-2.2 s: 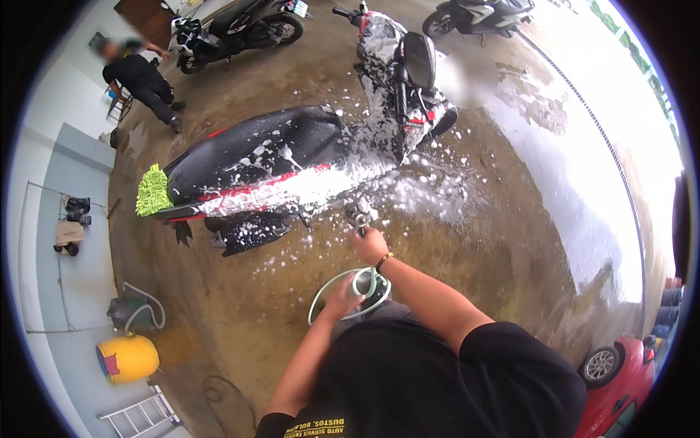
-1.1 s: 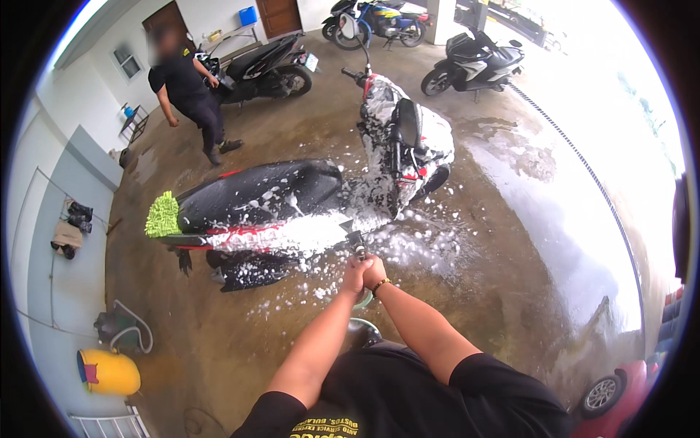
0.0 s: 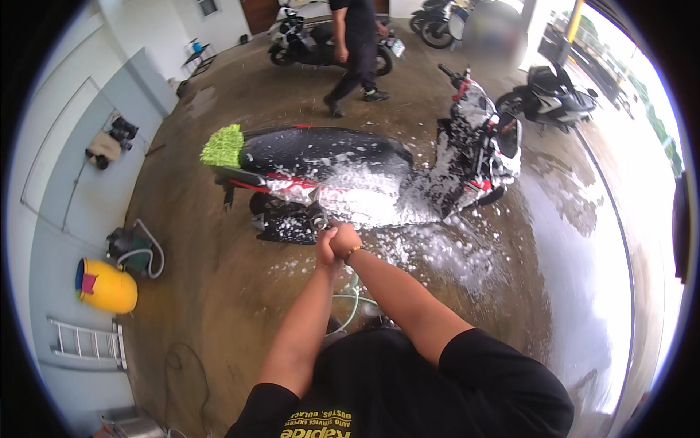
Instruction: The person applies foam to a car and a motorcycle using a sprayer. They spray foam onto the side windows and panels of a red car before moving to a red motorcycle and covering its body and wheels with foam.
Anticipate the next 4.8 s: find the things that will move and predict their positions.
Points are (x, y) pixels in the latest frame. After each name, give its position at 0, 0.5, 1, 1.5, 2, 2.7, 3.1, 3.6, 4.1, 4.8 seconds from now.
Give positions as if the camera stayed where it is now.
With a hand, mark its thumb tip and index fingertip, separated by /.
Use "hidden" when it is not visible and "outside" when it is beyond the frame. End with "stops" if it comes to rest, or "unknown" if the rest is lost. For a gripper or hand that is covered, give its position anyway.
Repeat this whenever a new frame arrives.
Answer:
metal foam spray gun: (318, 218) (250, 227) (271, 219) (392, 191) (406, 209) (309, 296) (311, 284) (315, 273) (268, 285) (270, 265)
pale green hose: (352, 301) (314, 309) (335, 306) (392, 289) (326, 303) (293, 318) (283, 298) (286, 293) (304, 295) (264, 301)
left hand: (332, 228)/(339, 222) (266, 233)/(276, 222) (285, 221)/(300, 210) (403, 209)/(407, 207) (415, 227)/(417, 224) (321, 309)/(324, 302) (316, 299)/(317, 292) (319, 289)/(320, 281) (278, 288)/(280, 285) (275, 271)/(280, 267)
right hand: (329, 231)/(331, 227) (268, 235)/(269, 232) (291, 225)/(293, 225) (397, 209)/(396, 209) (406, 224)/(408, 220) (315, 309)/(325, 305) (313, 298)/(321, 297) (318, 287)/(324, 289) (281, 293)/(286, 292) (280, 273)/(285, 272)

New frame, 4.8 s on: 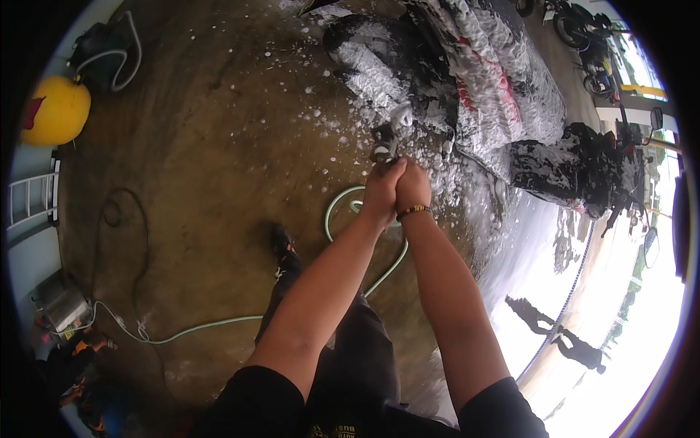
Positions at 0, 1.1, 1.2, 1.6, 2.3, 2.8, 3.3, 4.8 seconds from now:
metal foam spray gun: (384, 142) (408, 150) (412, 154) (351, 117) (352, 80) (292, 93) (111, 3) outside
pale green hose: (339, 197) (338, 190) (341, 190) (330, 201) (324, 211) (340, 176) hidden outside
left hand: (403, 163)/(404, 158) (417, 165)/(418, 162) (416, 170)/(416, 165) (370, 131)/(372, 127) (317, 186)/(303, 155) (178, 198)/(180, 190) (118, 43)/(122, 33) outside
right hand: (396, 164)/(399, 165) (409, 167)/(416, 171) (409, 173)/(415, 176) (369, 134)/(373, 136) (344, 102)/(361, 105) (269, 114)/(278, 116) (98, 22)/(108, 9) unknown

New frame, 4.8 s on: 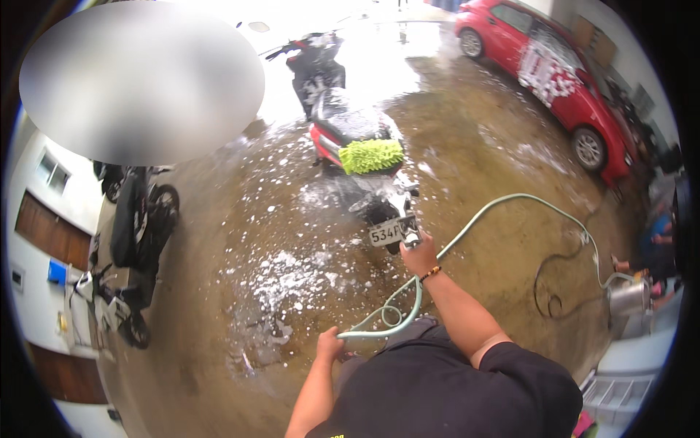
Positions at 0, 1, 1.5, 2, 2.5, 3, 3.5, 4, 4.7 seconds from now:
metal foam spray gun: (409, 229) (406, 302) (359, 295) (310, 241) (289, 192) (276, 198) (274, 225) (288, 215) (286, 209)
pale green hose: (407, 318) (377, 381) (320, 361) (269, 313) (266, 252) (251, 253) (224, 245) (246, 234) (308, 222)
left hand: (346, 332)/(338, 336) (329, 365)/(325, 360) (275, 362)/(269, 354) (230, 308)/(227, 302) (228, 256)/(227, 253) (226, 240)/(228, 237) (213, 232)/(217, 230) (228, 237)/(239, 236) (257, 232)/(262, 233)
right hand: (403, 241)/(407, 236) (402, 315)/(408, 310) (357, 305)/(364, 303) (304, 262)/(312, 258) (287, 203)/(294, 200) (274, 204)/(279, 205) (270, 223)/(269, 227) (283, 212)/(279, 216) (280, 204)/(272, 210)

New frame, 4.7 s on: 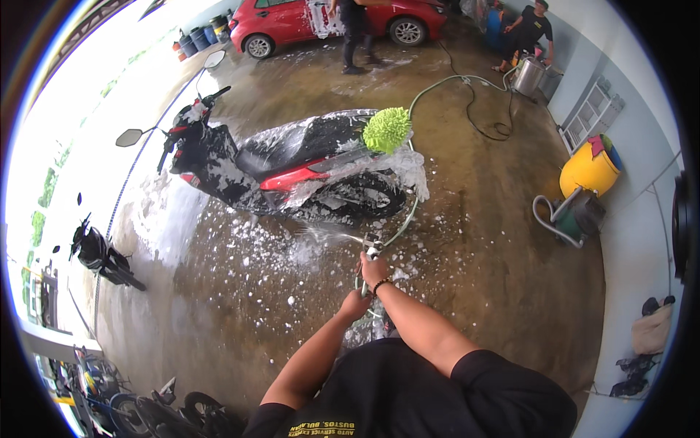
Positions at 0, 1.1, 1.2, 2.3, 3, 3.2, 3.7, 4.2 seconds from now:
metal foam spray gun: (370, 247) (360, 262) (359, 261) (393, 231) (389, 240) (389, 245) (353, 219) (290, 227)
pale green hose: (399, 230) (385, 240) (383, 239) (363, 266) (363, 265) (363, 268) (358, 266) (353, 285)
left hand: (371, 296)/(369, 295) (400, 295)/(400, 293) (400, 295)/(400, 293) (423, 270)/(423, 269) (416, 279)/(417, 281) (414, 283)/(415, 284) (398, 254)/(399, 251) (346, 245)/(346, 242)
right hand: (359, 252)/(357, 266) (372, 272)/(374, 268) (374, 272)/(376, 268) (401, 240)/(405, 234) (401, 249)/(403, 245) (397, 256)/(401, 251) (369, 226)/(369, 220) (308, 229)/(308, 225)

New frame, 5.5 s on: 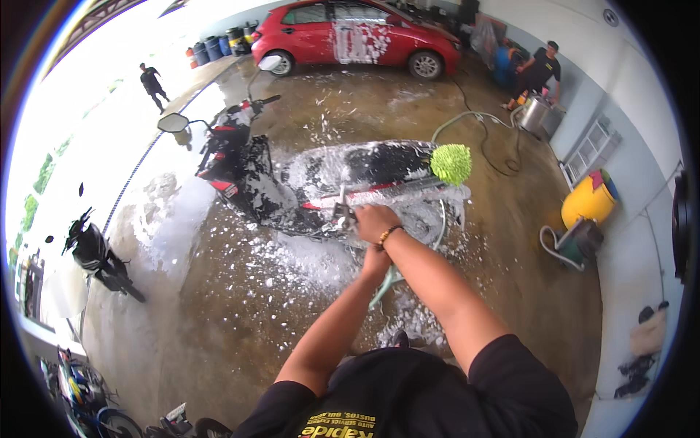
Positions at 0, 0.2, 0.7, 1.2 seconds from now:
metal foam spray gun: (342, 214) (362, 207) (408, 201) (436, 204)
pale green hose: (383, 290) (404, 292) (448, 291) (459, 287)
left hand: (397, 245)/(399, 241) (416, 234)/(415, 227) (459, 230)/(459, 223) (474, 235)/(476, 230)
right hand: (364, 221)/(363, 218) (382, 215)/(383, 211) (427, 208)/(425, 205) (453, 215)/(452, 211)

